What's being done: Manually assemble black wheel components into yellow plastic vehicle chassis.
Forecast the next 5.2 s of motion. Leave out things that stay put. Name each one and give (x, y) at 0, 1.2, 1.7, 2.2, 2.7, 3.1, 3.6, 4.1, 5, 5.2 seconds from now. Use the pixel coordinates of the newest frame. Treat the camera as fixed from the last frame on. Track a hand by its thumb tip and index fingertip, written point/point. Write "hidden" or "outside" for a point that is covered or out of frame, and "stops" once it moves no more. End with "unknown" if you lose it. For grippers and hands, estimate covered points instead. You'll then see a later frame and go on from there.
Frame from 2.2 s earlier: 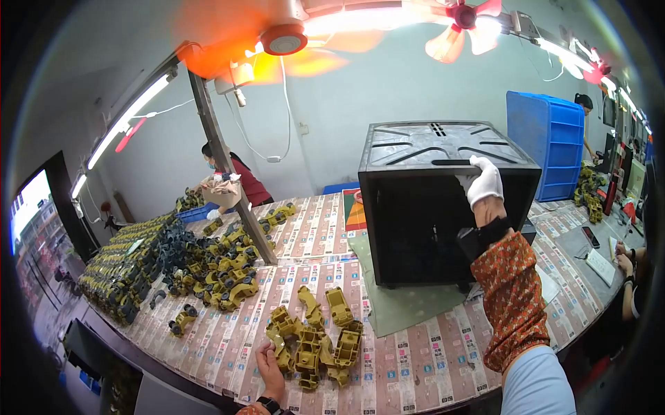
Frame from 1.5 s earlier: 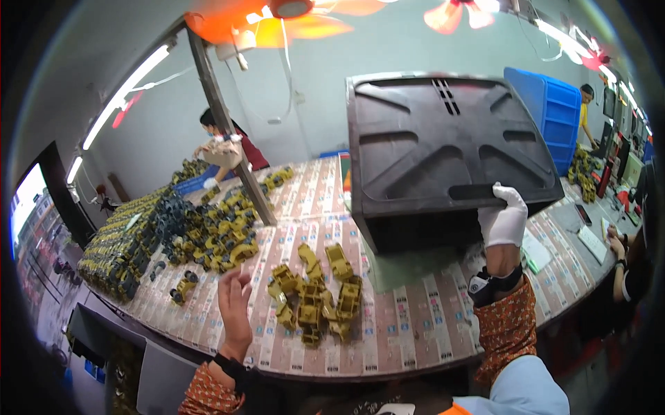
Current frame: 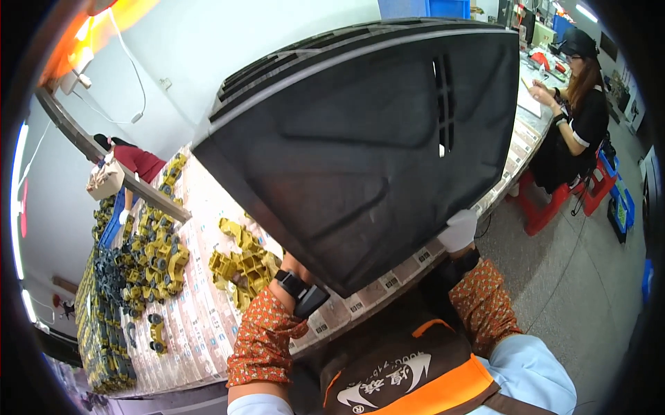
black plastic crate: (369, 145) (595, 183) (619, 249) (589, 353) (523, 414) (521, 412) outside (514, 408) stops
black plastic wheel: hidden hidden hidden hidden (531, 270) (531, 270) (531, 270) (531, 270) (545, 282) hidden
left hand: (294, 220)/(324, 215) (489, 160)/(513, 160) (574, 237)/(587, 246) (489, 260)/(494, 251) (459, 252)/(466, 249) (456, 244)/(470, 239) (490, 254)/(490, 250) (523, 263)/(528, 259) (541, 287)/(544, 282) (533, 293)/(538, 289)
right hand: (436, 220)/(431, 204) (586, 229)/(585, 218) unknown

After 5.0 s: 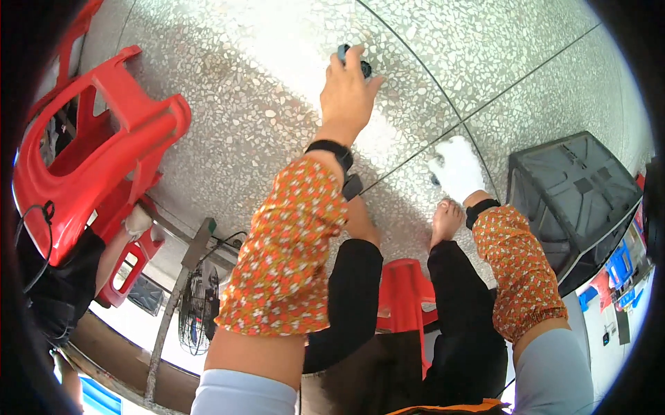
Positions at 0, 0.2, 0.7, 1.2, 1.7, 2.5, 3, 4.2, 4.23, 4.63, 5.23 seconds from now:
black plastic wheel: (345, 53) (371, 60) hidden hidden hidden hidden hidden hidden hidden hidden hidden
left hand: (373, 78)/(361, 58) (383, 89)/(376, 68) (442, 234)/(442, 233) (497, 330)/(485, 330) (468, 386)/(463, 375) (513, 227)/(506, 195) (565, 163)/(541, 120) unknown
right hand: (437, 162)/(440, 155) (431, 193)/(435, 183) (445, 282)/(448, 268) (466, 391)/(470, 383) (513, 357)/(511, 354) outside unknown

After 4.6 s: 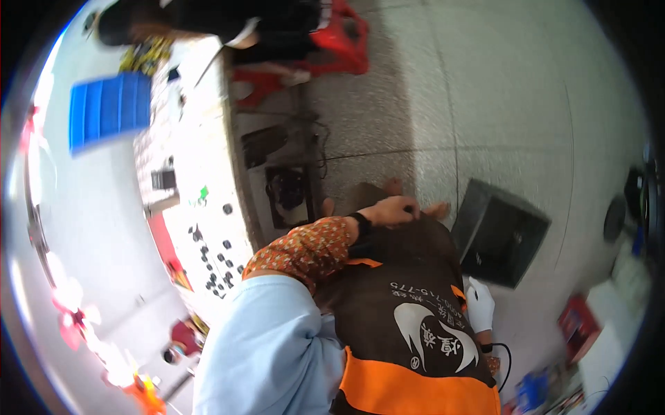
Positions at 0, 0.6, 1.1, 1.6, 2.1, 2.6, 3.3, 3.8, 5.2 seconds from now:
black plastic crate: (499, 233) (499, 233) (499, 233) (494, 249) (504, 235) (502, 212) (521, 229) (526, 223) hidden
black plastic wheel: hidden hidden (543, 258) (543, 258) (543, 258) (543, 258) (515, 292) (480, 325) (237, 192)
left hand: (410, 222)/(415, 219) (204, 262)/(198, 262) (252, 169)/(246, 162) (345, 178)/(335, 168) (508, 195)/(523, 175) (520, 166)/(518, 156) (528, 176)/(527, 162) (465, 211)/(477, 199) (264, 278)/(258, 271)
right hand: (473, 289)/(472, 280) (462, 236)/(461, 232) (462, 297)/(460, 296) (479, 292)/(477, 292) (491, 289)/(496, 286) (528, 260)/(529, 261) (450, 296)/(451, 295) (474, 320)/(476, 318) (232, 174)/(234, 168)

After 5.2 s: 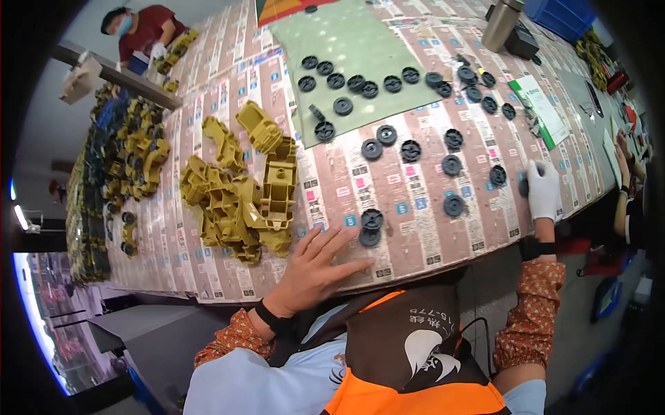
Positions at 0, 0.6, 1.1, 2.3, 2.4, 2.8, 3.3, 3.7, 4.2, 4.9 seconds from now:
yellow plastic vehicle chassis: (279, 182) (279, 182) (279, 182) (287, 176) (282, 170) (236, 143) (330, 229) (327, 281) (335, 287) (339, 285)
black plastic wheel: (525, 188) (414, 162) stops
black plastic wheel: (451, 165) (451, 165) (453, 179) (359, 250) (359, 250) (363, 241) (347, 245) (325, 290) (327, 267) (325, 272)
left hand: (346, 274)/(369, 263) (359, 267)/(373, 223) (343, 281)/(355, 256) (290, 224)/(298, 200) (286, 216)/(290, 195) (209, 173)/(201, 153) (259, 213)/(263, 184) (280, 246)/(304, 230) (294, 259)/(313, 238) (319, 266)/(305, 239)
right hand: (532, 166)/(535, 165) (479, 182)/(480, 162) (453, 171)/(464, 165) (380, 241)/(375, 234) (378, 241)/(374, 234) (374, 231)/(374, 221) (360, 223)/(357, 211) (340, 272)/(340, 260) (344, 259)/(338, 237) (362, 274)/(345, 249)

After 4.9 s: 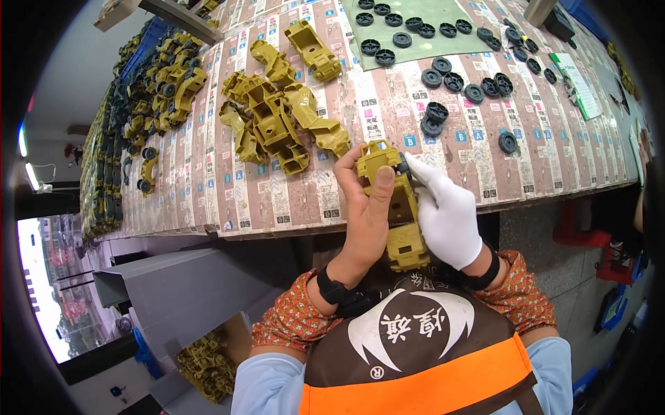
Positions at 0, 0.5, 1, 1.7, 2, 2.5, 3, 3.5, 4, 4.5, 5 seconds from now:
yellow plastic vehicle chassis: (395, 207) (394, 214) (364, 209) (368, 171) (365, 171) (367, 174) (368, 176) (372, 174) (376, 170) (388, 191) (404, 160)
black plastic wheel: (403, 166) (412, 173) (376, 168) (365, 124) (360, 127) (359, 128) (362, 130) (373, 137) (375, 127) hidden hidden
black plastic wheel: (436, 112) (436, 112) (452, 107) (427, 186) (420, 193) (421, 193) (422, 194) (417, 201) hidden hidden hidden
black plastic wheel: (431, 126) (431, 126) (431, 126) (431, 126) (431, 126) (431, 126) (431, 126) (431, 126) (431, 126) (437, 96) (465, 145)
left hand: (387, 169)/(365, 149) (375, 161)/(387, 153) (357, 176)/(369, 161) (369, 146)/(360, 126) (367, 146)/(351, 129) (367, 146)/(346, 131) (367, 151)/(359, 131) (380, 157)/(342, 132) (382, 149)/(354, 128) (393, 179)/(383, 143) (370, 168)/(358, 121)
right hand: (426, 191)/(413, 158) (452, 164)/(434, 147) (448, 116)/(449, 105) (423, 195)/(417, 165) (428, 210)/(414, 174) (429, 207)/(411, 185) (431, 207)/(415, 186) (429, 232)/(416, 184) (440, 208)/(419, 184) (432, 109)/(425, 95) (449, 145)/(450, 128)

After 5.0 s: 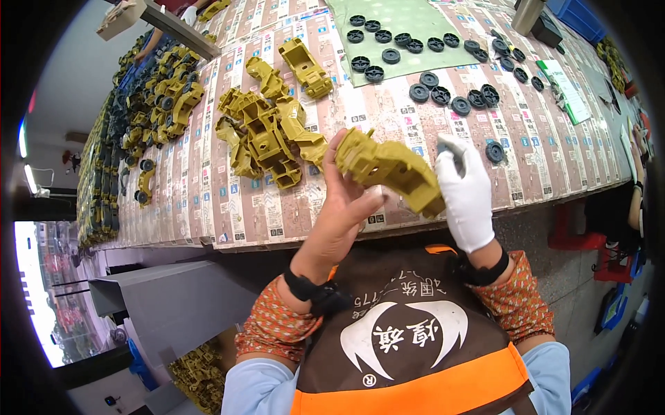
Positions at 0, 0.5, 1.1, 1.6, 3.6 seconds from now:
yellow plastic vehicle chassis: (391, 172) (380, 222) (389, 226) (399, 211) (142, 83)
black plastic wheel: (450, 156) (407, 172) (409, 184) (418, 169) hidden
black plastic wheel: (495, 153) (495, 153) (495, 153) hidden (143, 75)
left hand: (357, 180)/(346, 137) (382, 189)/(371, 151) (405, 211)/(374, 159) (417, 198)/(384, 144) (123, 96)/(136, 87)
right hand: (435, 157)/(435, 141) (416, 179)/(403, 151) (422, 203)/(413, 165) (481, 161)/(477, 145) (437, 197)/(418, 172)

